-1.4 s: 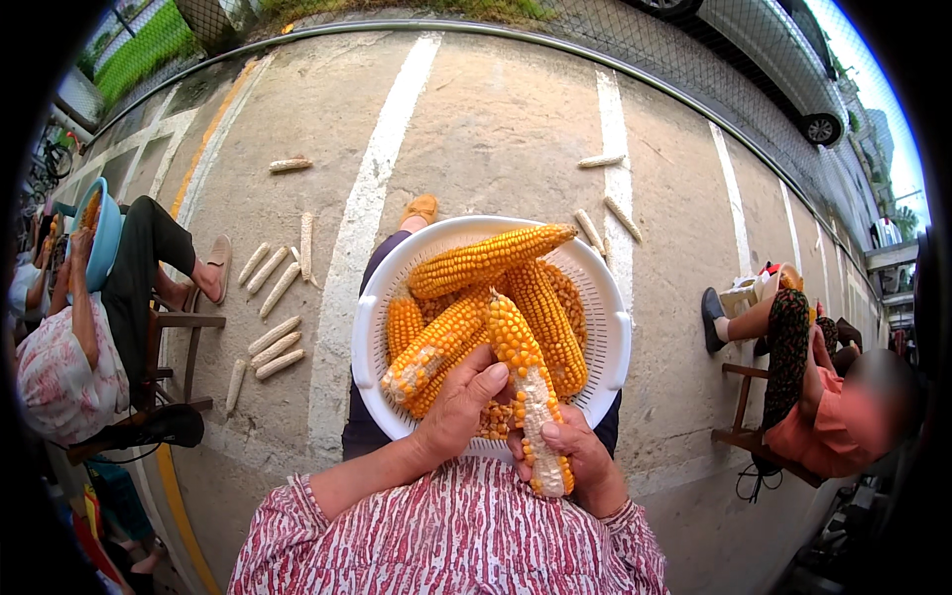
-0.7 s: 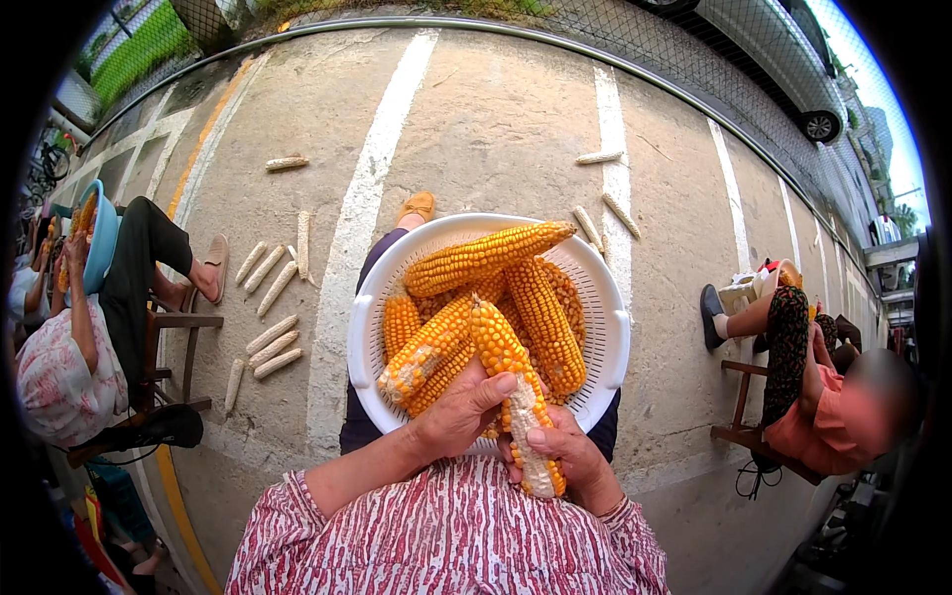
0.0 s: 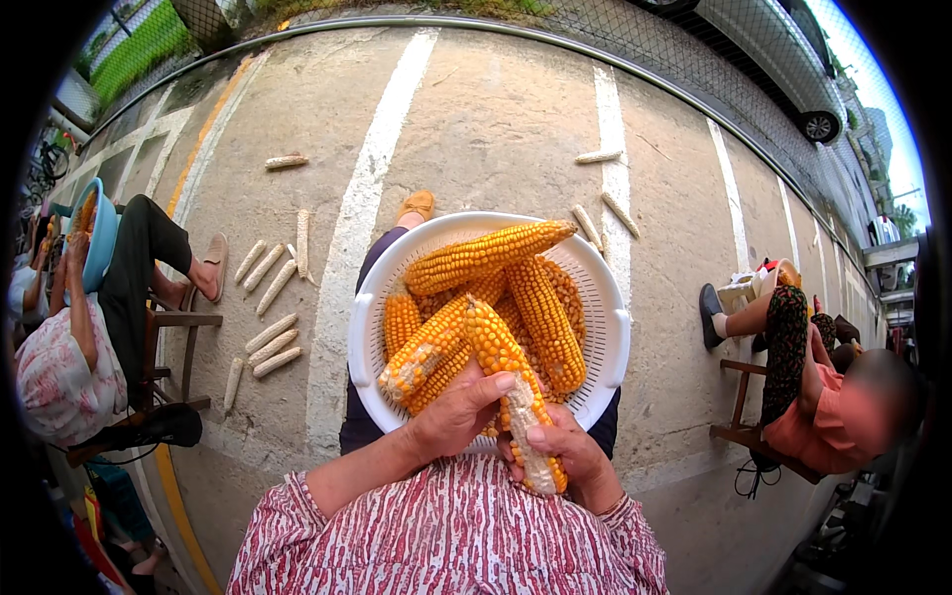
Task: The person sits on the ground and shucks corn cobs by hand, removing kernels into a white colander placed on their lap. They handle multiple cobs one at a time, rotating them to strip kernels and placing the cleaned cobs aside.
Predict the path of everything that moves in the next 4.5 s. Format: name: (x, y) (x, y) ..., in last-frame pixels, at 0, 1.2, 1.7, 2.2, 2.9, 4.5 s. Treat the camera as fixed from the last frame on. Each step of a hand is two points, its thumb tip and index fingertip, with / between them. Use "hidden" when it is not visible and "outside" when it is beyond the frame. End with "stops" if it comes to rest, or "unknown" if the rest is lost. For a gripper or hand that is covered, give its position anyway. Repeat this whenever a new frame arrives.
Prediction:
left hand: (508, 375)/(525, 357) (503, 380)/(527, 359) (507, 362)/(524, 356) (503, 363)/(521, 348) (519, 375)/(508, 342) (497, 351)/(508, 319)

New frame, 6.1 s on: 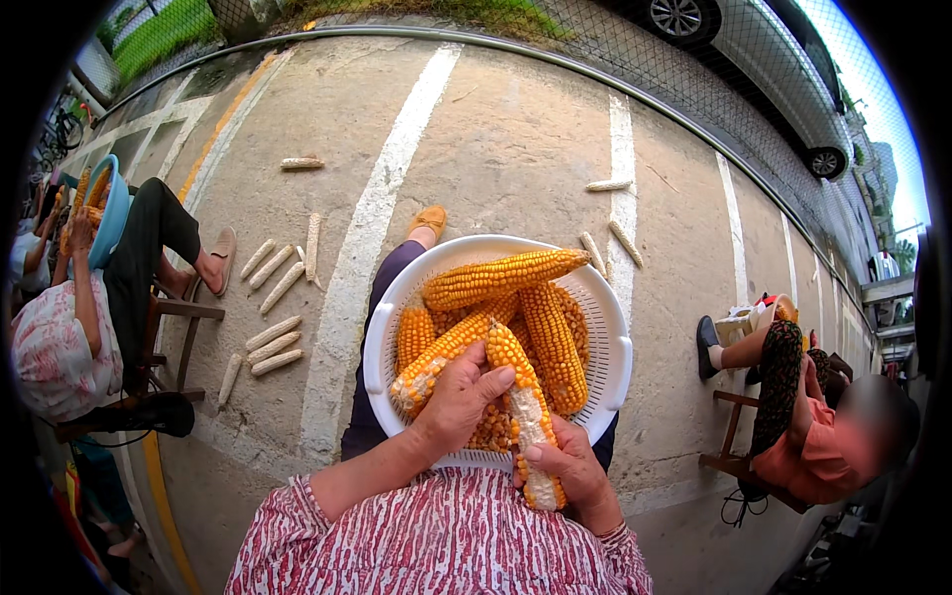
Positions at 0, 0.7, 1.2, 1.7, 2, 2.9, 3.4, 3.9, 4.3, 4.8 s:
left hand: (508, 367)/(516, 354) (511, 380)/(516, 345) (509, 381)/(514, 344) (507, 390)/(515, 340) (504, 380)/(515, 343) (491, 401)/(508, 346) (500, 393)/(507, 344) (495, 404)/(507, 343) (516, 390)/(509, 344) (510, 393)/(515, 345)
right hand: (528, 448)/(518, 429) (530, 450)/(516, 431) (532, 448)/(517, 431) (538, 446)/(520, 430) (528, 449)/(517, 433) (514, 458)/(516, 432) (512, 459)/(522, 428) (512, 457)/(518, 433) (515, 455)/(512, 434) (526, 458)/(516, 431)

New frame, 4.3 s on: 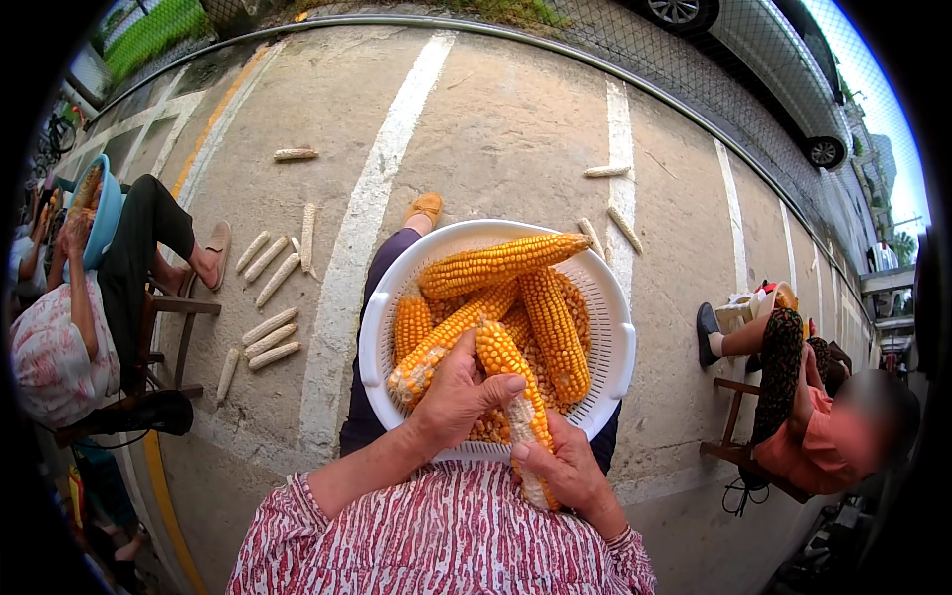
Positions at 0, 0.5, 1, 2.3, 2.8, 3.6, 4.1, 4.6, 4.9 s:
left hand: (517, 379)/(509, 332) (512, 383)/(515, 333) (512, 374)/(512, 335) (500, 372)/(502, 338) (517, 375)/(510, 335) (511, 386)/(507, 328) (483, 342)/(525, 336) (521, 370)/(527, 355) (519, 384)/(526, 355)
right hand: (517, 447)/(513, 424) (529, 449)/(517, 422) (522, 450)/(515, 423) (513, 455)/(510, 418) (522, 451)/(512, 423) (534, 446)/(514, 424) (544, 438)/(512, 423) stops

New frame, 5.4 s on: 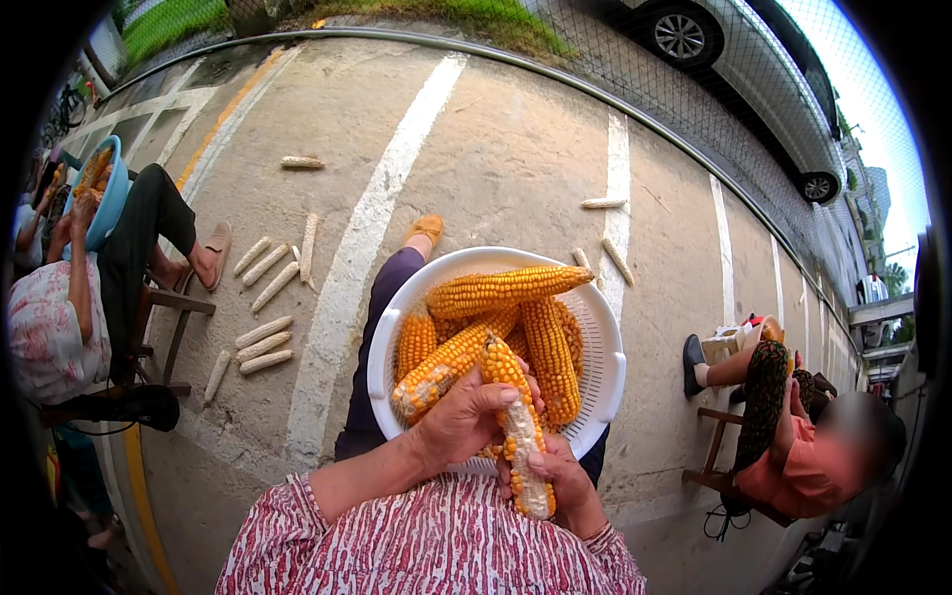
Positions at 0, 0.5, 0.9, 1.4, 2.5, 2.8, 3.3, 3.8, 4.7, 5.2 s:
left hand: (514, 392)/(524, 368) (512, 408)/(523, 371) (514, 386)/(521, 375) (507, 392)/(521, 371) (514, 393)/(519, 364) (501, 381)/(509, 354) (489, 390)/(510, 359) (486, 394)/(512, 351) (493, 383)/(513, 353) (491, 382)/(516, 354)
right hand: (533, 455)/(504, 445) (531, 455)/(505, 442) (525, 458)/(503, 444) (531, 458)/(504, 443) (529, 461)/(506, 448) (528, 462)/(507, 444) (514, 466)/(506, 446) stops

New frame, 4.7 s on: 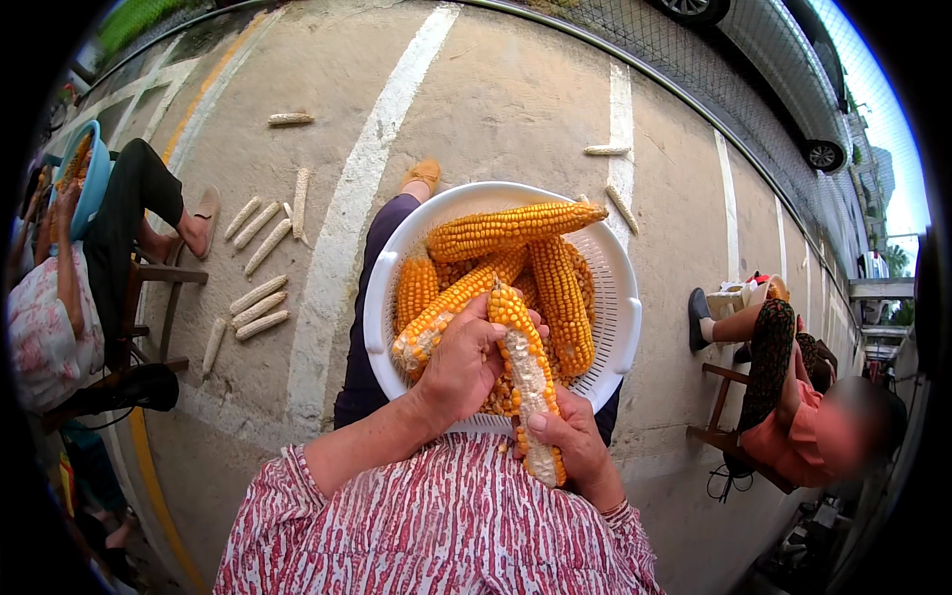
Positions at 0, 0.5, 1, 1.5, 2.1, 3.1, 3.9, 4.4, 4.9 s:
partly shelled corn cob: (530, 382) (528, 387) (516, 407) (567, 384) (547, 385) (534, 389) stops
right hand: (533, 418)/(518, 398) (532, 420)/(519, 397) (558, 444)/(515, 412) (592, 422)/(551, 400) (563, 417)/(531, 395) (536, 422)/(525, 404) (530, 431)/(531, 405) (526, 434)/(542, 398) (525, 437)/(546, 395)

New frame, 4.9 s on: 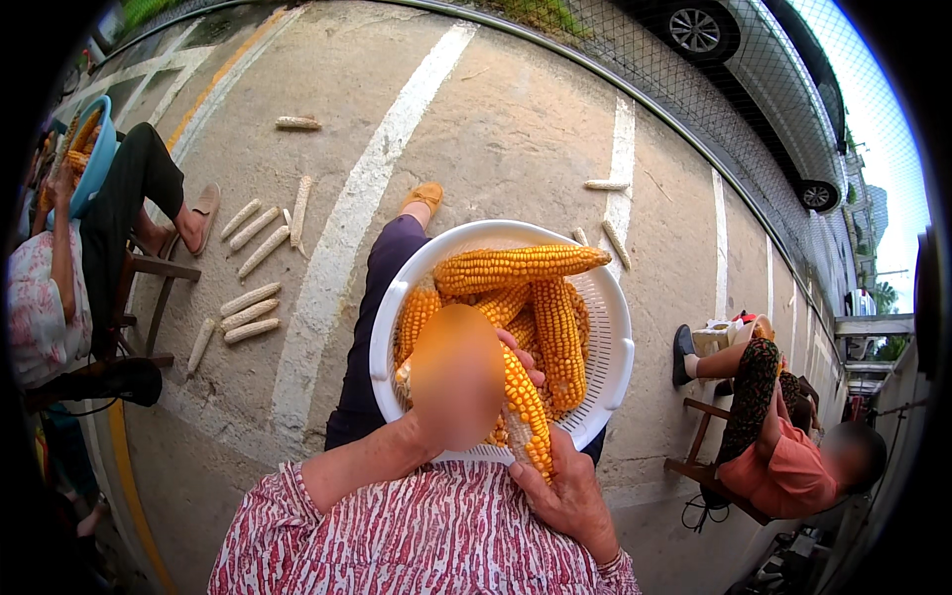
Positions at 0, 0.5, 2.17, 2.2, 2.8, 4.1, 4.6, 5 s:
right hand: (517, 467)/(539, 428) (515, 468)/(538, 426) (527, 454)/(519, 427) stops

